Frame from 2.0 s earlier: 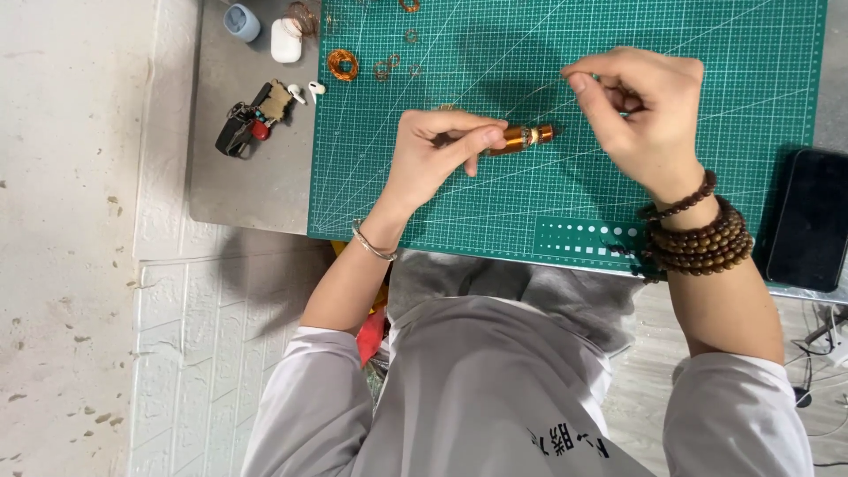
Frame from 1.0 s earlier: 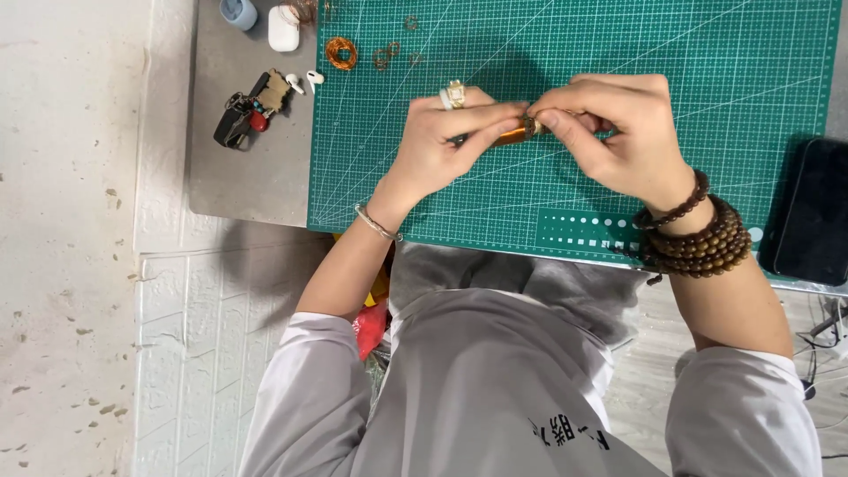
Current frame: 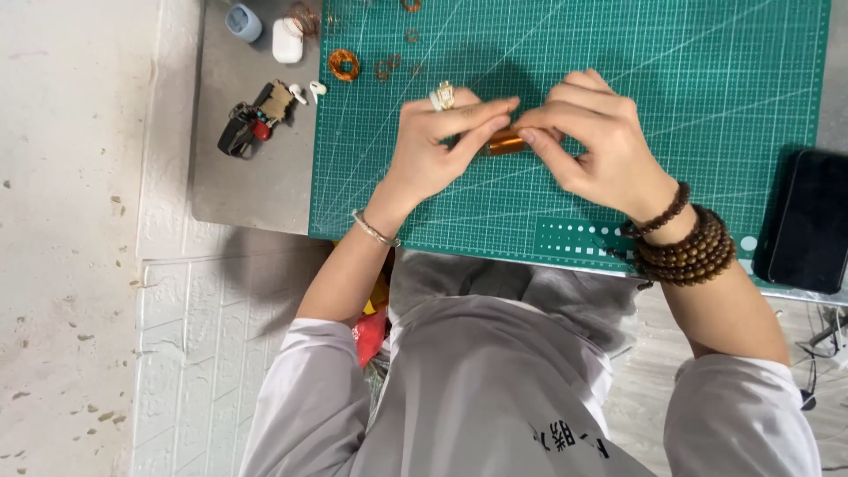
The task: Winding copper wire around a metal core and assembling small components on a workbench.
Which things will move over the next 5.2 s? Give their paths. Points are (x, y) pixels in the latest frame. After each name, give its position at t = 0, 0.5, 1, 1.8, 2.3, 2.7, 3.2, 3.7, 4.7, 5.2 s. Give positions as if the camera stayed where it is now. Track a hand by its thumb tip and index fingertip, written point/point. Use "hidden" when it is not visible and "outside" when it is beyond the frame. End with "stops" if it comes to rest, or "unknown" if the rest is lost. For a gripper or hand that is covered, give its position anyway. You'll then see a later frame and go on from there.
thin copper wire strand: (514, 122) (524, 130) (518, 137) (523, 139) (517, 117) (520, 118) (527, 125) (525, 127) (520, 127) (516, 125)
left hand: (503, 122)/(514, 102) (515, 143)/(524, 135) (509, 143)/(520, 132) (521, 149)/(533, 142) (512, 112)/(523, 94) (508, 123)/(517, 108) (512, 136)/(524, 122) (520, 148)/(529, 138) (513, 140)/(516, 132) (510, 130)/(511, 122)
right hand: (519, 130)/(515, 130) (529, 127)/(522, 116) (521, 135)/(512, 114) (523, 129)/(521, 128) (516, 123)/(518, 127) (525, 121)/(526, 123) (533, 109)/(526, 115) (536, 107)/(532, 110) (531, 111)/(524, 118) (523, 120)/(518, 124)

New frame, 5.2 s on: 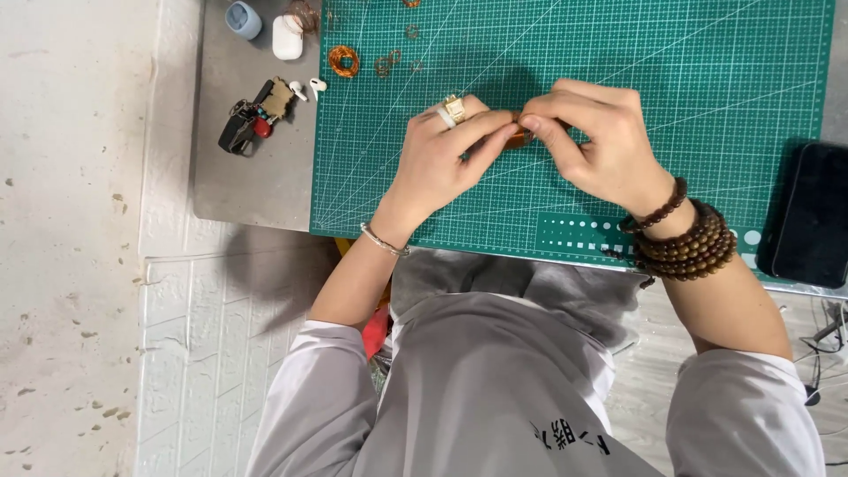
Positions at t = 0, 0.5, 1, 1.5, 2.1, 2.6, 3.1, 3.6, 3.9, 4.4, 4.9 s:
thin copper wire strand: (518, 122) (512, 111) (518, 124) (526, 125) (511, 127) (514, 134) (519, 125) (521, 117) (512, 102) (512, 99) (522, 104)
left hand: (512, 127)/(513, 119) (506, 121)/(519, 100) (514, 133)/(519, 126) (520, 135)/(528, 127) (506, 138)/(519, 132) (519, 145)/(524, 144) (524, 133)/(530, 134) (522, 122)/(530, 123) (506, 114)/(518, 102) (508, 102)/(516, 100) (513, 109)/(522, 101)
right hand: (525, 117)/(520, 121) (515, 120)/(514, 138) (522, 119)/(527, 127) (538, 104)/(522, 97) (512, 125)/(504, 113) (511, 129)/(513, 127) (517, 114)/(525, 114) (516, 105)/(526, 105) (509, 114)/(517, 98) (504, 118)/(506, 76) (519, 106)/(513, 93)

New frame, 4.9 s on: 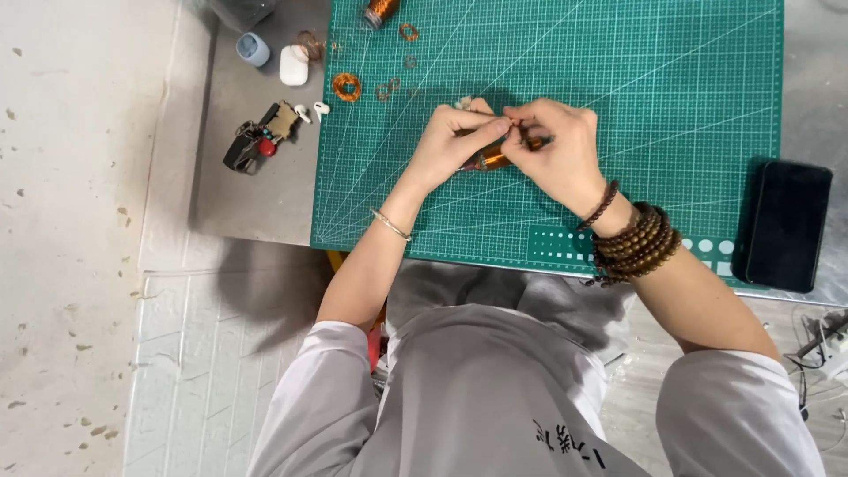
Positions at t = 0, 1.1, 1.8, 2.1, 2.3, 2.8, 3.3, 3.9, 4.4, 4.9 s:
left hand: (504, 128)/(513, 121) (500, 124)/(509, 132) (496, 115)/(502, 122) (497, 117)/(501, 123) (499, 116)/(504, 121) (496, 118)/(495, 124) (504, 120)/(507, 117) (497, 116)/(498, 122) (499, 120)/(498, 129) (501, 120)/(501, 122)
right hand: (511, 124)/(505, 113) (493, 138)/(499, 119) (506, 118)/(502, 113) (508, 117)/(503, 120) (511, 119)/(508, 118) (506, 120)/(508, 123) (513, 107)/(515, 115) (512, 113)/(506, 119) (506, 119)/(509, 125) (515, 108)/(519, 117)

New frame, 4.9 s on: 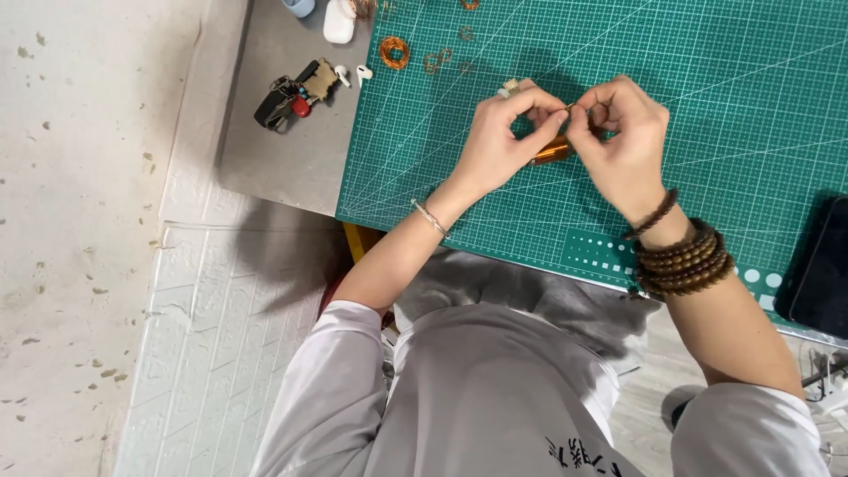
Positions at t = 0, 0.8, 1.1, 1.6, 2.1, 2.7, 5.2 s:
thin copper wire strand: (567, 109) (403, 92) (402, 78) stops
left hand: (565, 117)/(563, 119) (408, 89)/(402, 102) (394, 54)/(392, 61) (409, 64)/(388, 33) (426, 51)/(427, 24) (472, 58)/(468, 60) outside
right hand: (578, 105)/(582, 115) (564, 119)/(561, 111) (566, 118)/(565, 109) (574, 117)/(575, 112) (543, 180)/(539, 133) (561, 163)/(556, 127) (486, 15)/(479, 6)

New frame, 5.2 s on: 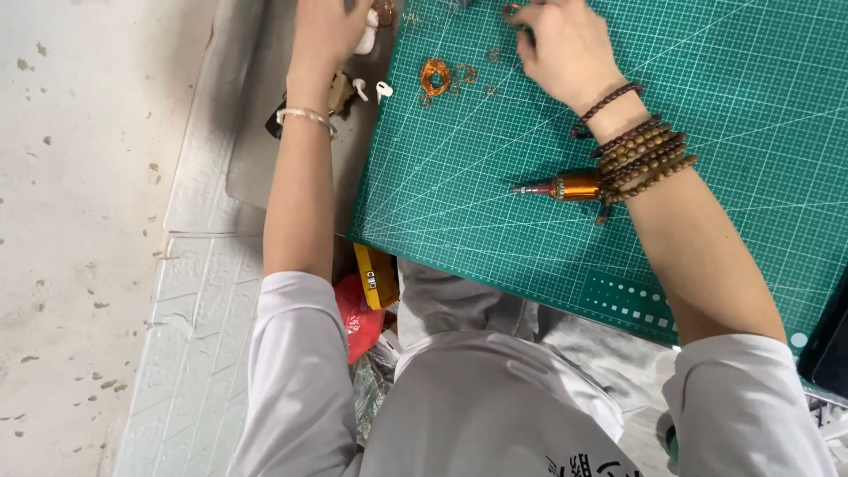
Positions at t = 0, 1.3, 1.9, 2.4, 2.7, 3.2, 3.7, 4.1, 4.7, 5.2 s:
loose tangled copper wire coil: (382, 13) (533, 119) (539, 117) (522, 121) (519, 119) (530, 126) (554, 121) (579, 104) (576, 98) (566, 107)
left hand: outside (504, 79)/(509, 49) (508, 113)/(509, 111) (510, 182)/(510, 185) (487, 143)/(488, 139) (517, 121)/(518, 124) (516, 118)/(519, 126) (475, 123)/(464, 147) (516, 135)/(524, 117) (567, 135)/(549, 116)
right hand: (523, 28)/(516, 18) (603, 17)/(593, 12) (563, 139)/(556, 123) (520, 170)/(528, 156) (539, 158)/(537, 150) (535, 126)/(531, 113) (562, 110)/(555, 107) (584, 89)/(582, 90) (588, 92)/(581, 84) (577, 101)/(570, 95)

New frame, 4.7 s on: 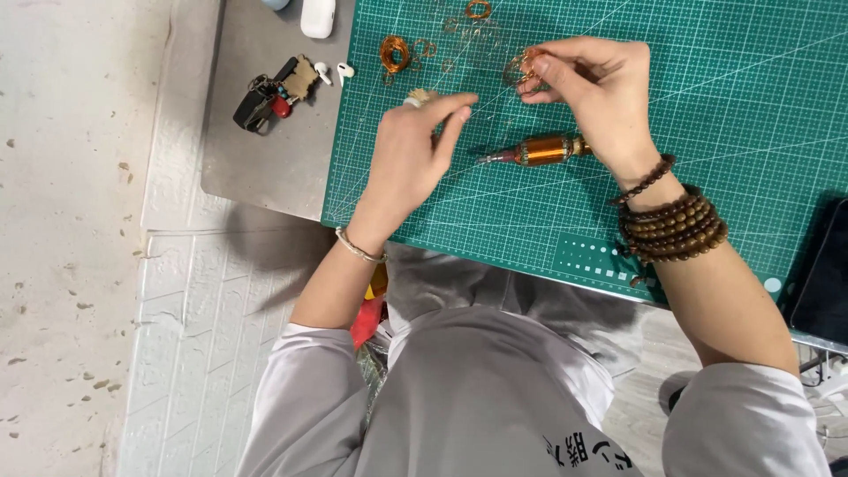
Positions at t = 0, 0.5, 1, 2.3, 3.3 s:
loose tangled copper wire coil: (523, 70) (512, 80) (495, 75) (467, 63) (479, 93)
left hand: (467, 112)/(476, 95) (514, 106)/(499, 90) (483, 79)/(492, 92) (454, 62)/(465, 38) (478, 114)/(468, 54)
right hand: (533, 62)/(527, 55) (523, 72)/(516, 68) (510, 92)/(519, 55) (565, 215)/(555, 178) (791, 343)/outside

